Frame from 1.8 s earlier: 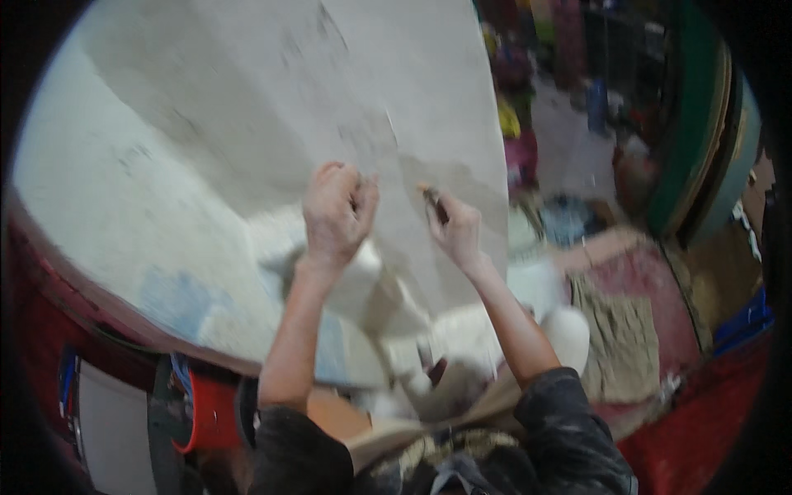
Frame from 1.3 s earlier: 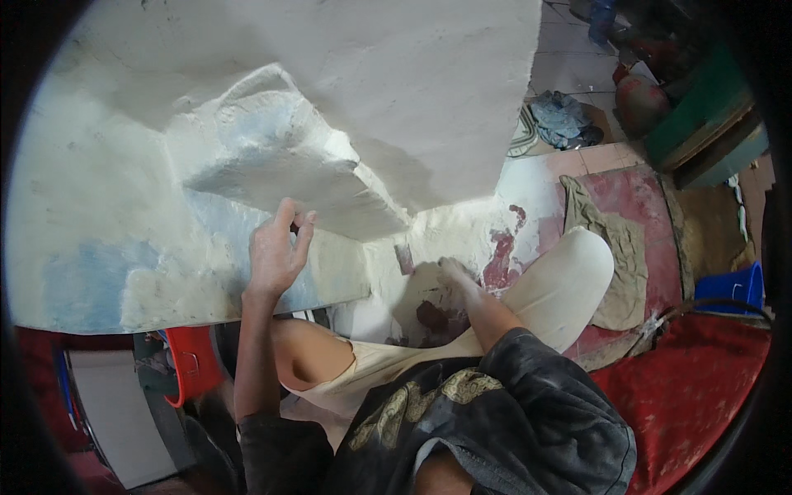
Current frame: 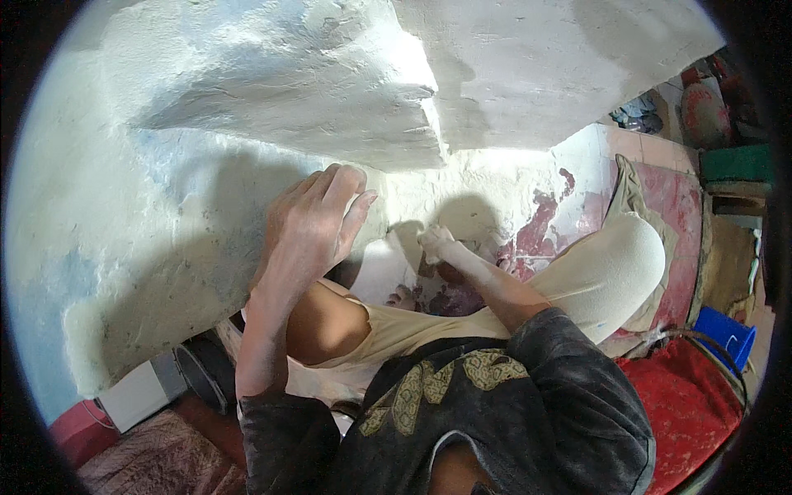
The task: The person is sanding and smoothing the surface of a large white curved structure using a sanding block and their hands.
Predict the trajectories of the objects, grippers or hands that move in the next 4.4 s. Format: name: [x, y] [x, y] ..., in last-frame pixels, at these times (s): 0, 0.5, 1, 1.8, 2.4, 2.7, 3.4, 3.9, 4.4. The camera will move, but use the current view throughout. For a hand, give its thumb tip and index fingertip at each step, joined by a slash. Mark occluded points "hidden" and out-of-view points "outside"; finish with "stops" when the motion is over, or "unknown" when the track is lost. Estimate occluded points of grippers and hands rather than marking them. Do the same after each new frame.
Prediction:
dark red sandpaper sheet: [450, 272] [450, 272] [442, 266] [435, 259] [485, 100] outside outside outside [130, 21]
small folded dusty sandpaper piece: [426, 241] [401, 259] [374, 260] [319, 313] [301, 312] [325, 298] [315, 309] [317, 299] [309, 299]
left hand: [370, 200]/[355, 190] [388, 254]/[376, 233] [394, 228]/[387, 215] [405, 225]/[404, 204] [409, 223]/[408, 198] [407, 224]/[410, 202] [409, 225]/[408, 210] stops
right hand: [429, 256]/[428, 244] [410, 238]/[402, 231] [422, 262]/[410, 251] [449, 244]/[446, 235] [522, 120]/[512, 74] unknown

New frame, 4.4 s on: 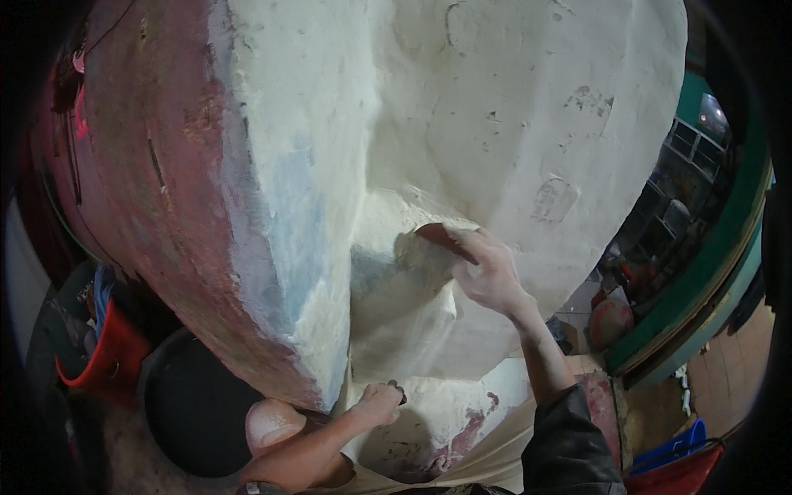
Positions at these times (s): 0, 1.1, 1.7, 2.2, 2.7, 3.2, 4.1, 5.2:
dark red sandpaper sheet: [444, 240] [453, 226] [463, 241] [439, 222] [398, 200] [392, 185] [401, 219] [388, 193]
right hand: [470, 252]/[456, 226] [478, 241]/[451, 211] [487, 256]/[461, 235] [452, 243]/[442, 207] [424, 217]/[408, 182] [424, 200]/[400, 170] [437, 245]/[412, 210] [415, 231]/[391, 196]

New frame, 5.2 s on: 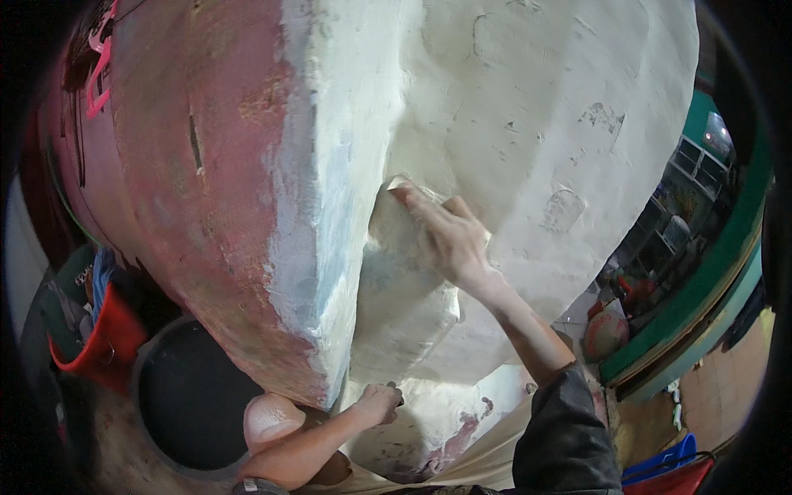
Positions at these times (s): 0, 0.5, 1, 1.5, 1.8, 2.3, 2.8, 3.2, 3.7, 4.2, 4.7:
dark red sandpaper sheet: [405, 193] [401, 203] [400, 320] [395, 337] [374, 328] [369, 307] [370, 279] [375, 306] [374, 316] [370, 322] [372, 334]
right hand: [427, 233]/[406, 197] [422, 240]/[400, 205] [427, 331]/[399, 315] [413, 349]/[387, 334] [392, 343]/[365, 329] [396, 335]/[373, 309] [401, 314]/[378, 284] [399, 328]/[377, 306] [400, 340]/[373, 318] [396, 341]/[370, 325] [391, 354]/[369, 337]

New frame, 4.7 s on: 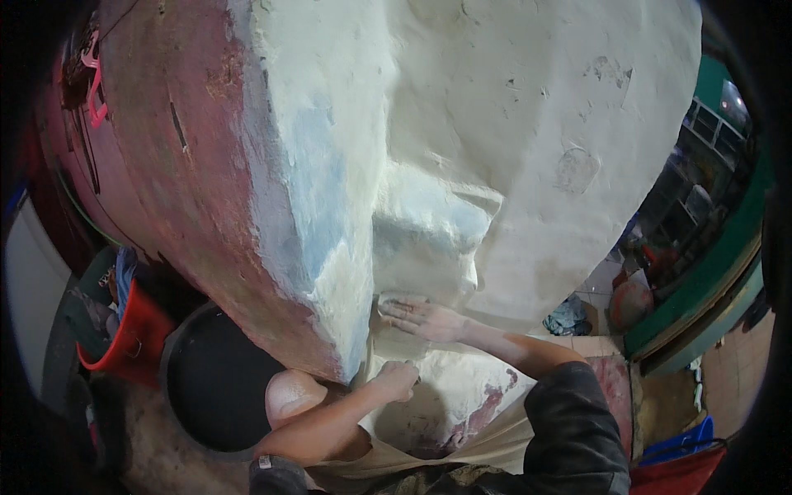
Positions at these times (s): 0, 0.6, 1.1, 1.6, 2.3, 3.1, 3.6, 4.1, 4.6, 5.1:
dark red sandpaper sheet: [387, 306] [408, 310] [432, 308] [439, 306] [460, 273] [466, 297] [474, 314] [474, 317] [496, 289] [474, 265]
right hand: [409, 326]/[385, 309] [434, 330]/[406, 318] [457, 329]/[435, 316] [468, 317]/[442, 307] [471, 309]/[460, 285] [483, 315]/[475, 293] [486, 317]/[487, 265] [481, 322]/[478, 277] [501, 303]/[514, 269] [470, 273]/[487, 249]

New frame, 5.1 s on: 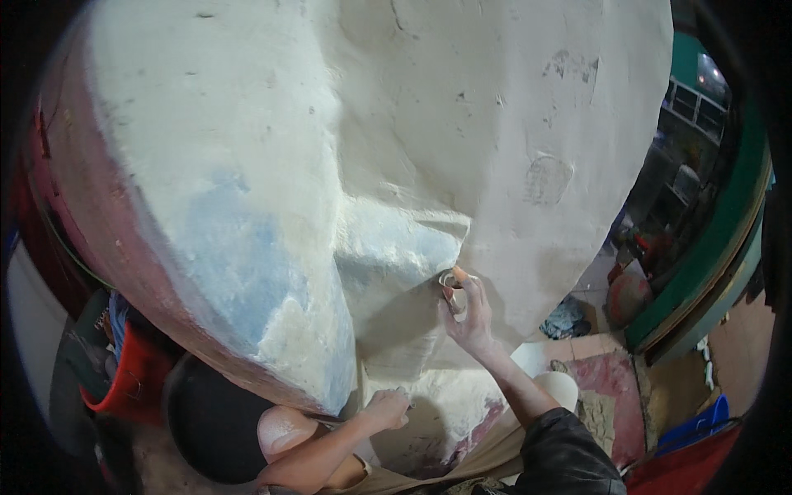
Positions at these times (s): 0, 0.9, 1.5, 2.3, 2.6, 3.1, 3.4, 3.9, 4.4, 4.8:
dark red sandpaper sheet: [450, 290] [414, 173] [435, 182] [398, 141] [372, 63] [375, 98] [411, 178] [402, 130] [415, 138] [383, 68]
right hand: [447, 297]/[461, 272] [420, 212]/[400, 176] [442, 224]/[429, 179] [403, 172]/[393, 127] [376, 90]/[371, 39] [377, 120]/[367, 71] [412, 199]/[402, 158] [406, 155]/[398, 110] [424, 162]/[412, 122] [388, 95]/[376, 50]

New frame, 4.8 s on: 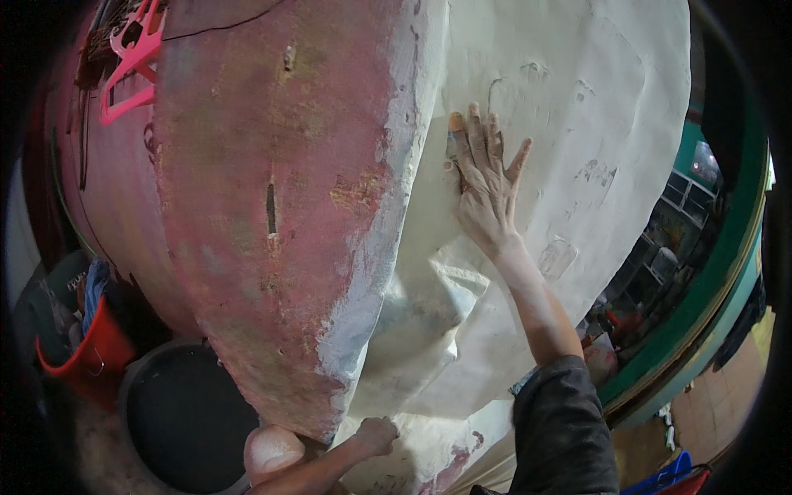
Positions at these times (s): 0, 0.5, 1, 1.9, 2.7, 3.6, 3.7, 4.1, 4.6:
dark red sandpaper sheet: [457, 140] [460, 134] [467, 149] [471, 134] [483, 174] [472, 182] [471, 135] [474, 186] [479, 210]
right hand: [453, 164]/[456, 123] [462, 163]/[449, 123] [473, 178]/[452, 146] [479, 168]/[460, 140] [488, 199]/[473, 168] [483, 206]/[466, 176] [478, 168]/[459, 135] [488, 211]/[466, 182] [487, 235]/[472, 205]

